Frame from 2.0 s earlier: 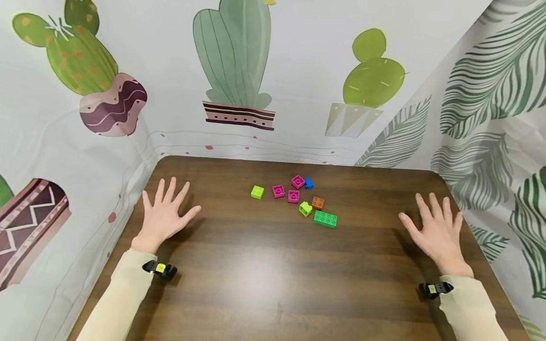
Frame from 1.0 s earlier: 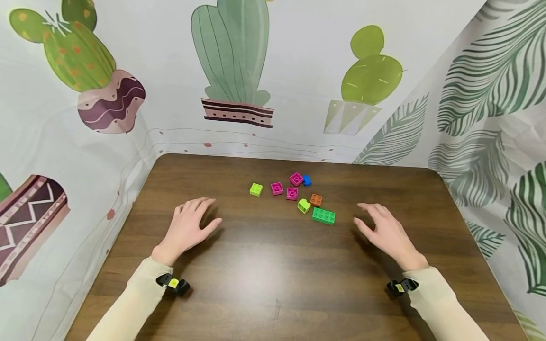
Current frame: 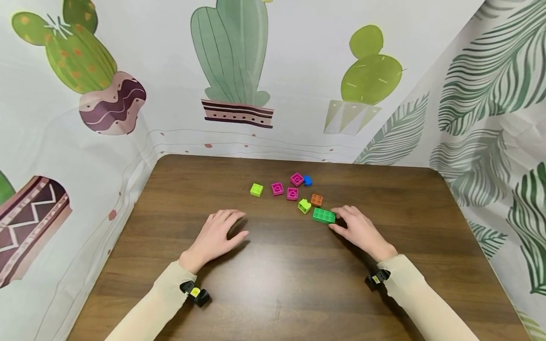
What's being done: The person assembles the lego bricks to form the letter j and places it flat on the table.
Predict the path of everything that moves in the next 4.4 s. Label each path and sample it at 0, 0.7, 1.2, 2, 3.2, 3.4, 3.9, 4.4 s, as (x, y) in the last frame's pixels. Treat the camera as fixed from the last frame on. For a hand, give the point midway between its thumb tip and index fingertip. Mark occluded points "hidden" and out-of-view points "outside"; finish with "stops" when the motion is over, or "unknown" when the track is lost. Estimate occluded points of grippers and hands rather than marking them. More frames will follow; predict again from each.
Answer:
long green lego brick: (324, 216) (312, 225) (295, 233) (288, 240) stops
left hand: (248, 224) (263, 230) (275, 236) (282, 241) stops
right hand: (332, 220) (321, 227) (303, 235) (295, 241) (300, 201) (298, 204) (299, 210) (300, 214)

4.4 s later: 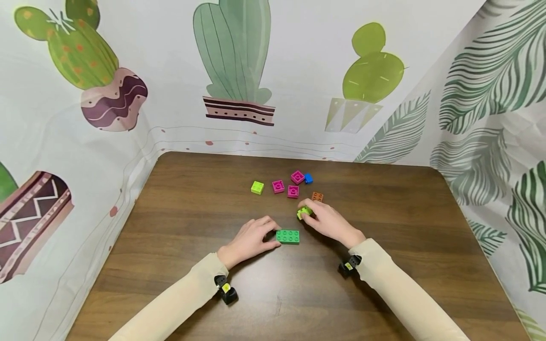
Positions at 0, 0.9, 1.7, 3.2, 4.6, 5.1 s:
lime square lego brick: (304, 212) (301, 223) (300, 231) stops
left hand: (282, 239) (282, 239) (282, 239) (282, 239) (260, 199) (258, 187)
right hand: (301, 212) (301, 226) (299, 233) (297, 237) stops

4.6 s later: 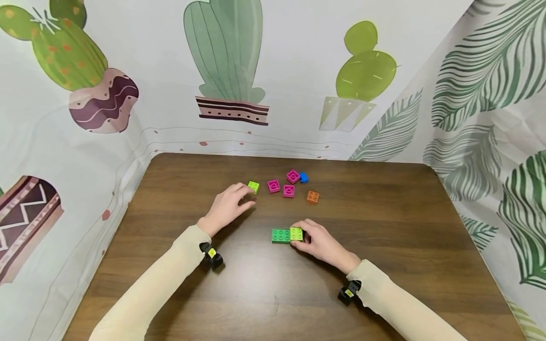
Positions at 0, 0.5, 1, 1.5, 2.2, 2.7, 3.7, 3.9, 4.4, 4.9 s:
lime square lego brick: (253, 188) (252, 187) (252, 191) (252, 203) (255, 218) (266, 228) (271, 233) stops
left hand: (255, 199) (254, 187) (257, 191) (257, 204) (259, 220) (271, 230) (276, 235) stops

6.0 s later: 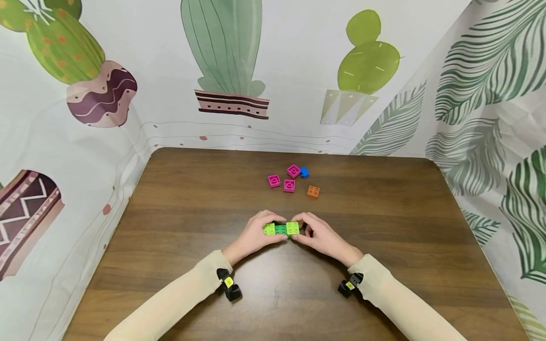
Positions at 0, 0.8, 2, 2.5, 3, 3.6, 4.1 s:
right hand: (293, 231) (293, 230) (298, 193) (291, 184) (286, 186) (288, 189) (294, 192)

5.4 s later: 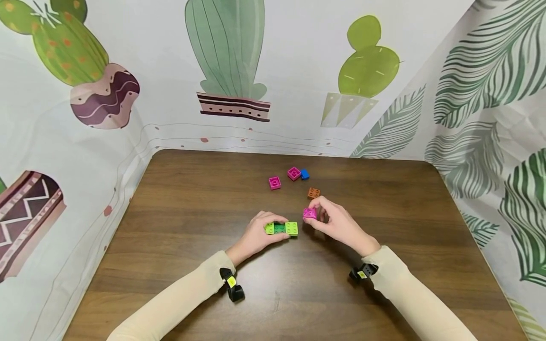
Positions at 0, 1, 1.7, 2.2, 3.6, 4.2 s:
pink square lego brick: (310, 214) (295, 222) (294, 224) stops
right hand: (308, 217) (293, 224) (295, 226) (293, 227) (292, 228) (300, 202)

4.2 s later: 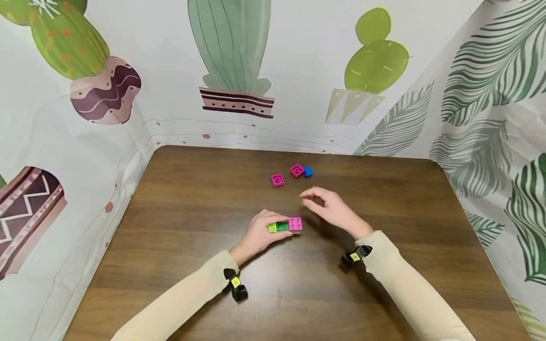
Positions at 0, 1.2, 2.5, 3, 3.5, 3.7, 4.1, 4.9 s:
pink square lego brick: (297, 170) (296, 171) (295, 176) (302, 181) (306, 191) (304, 194) (302, 206) (297, 219)
right hand: (303, 201) (297, 172) (294, 179) (299, 181) (303, 192) (302, 196) (301, 207) (297, 221)

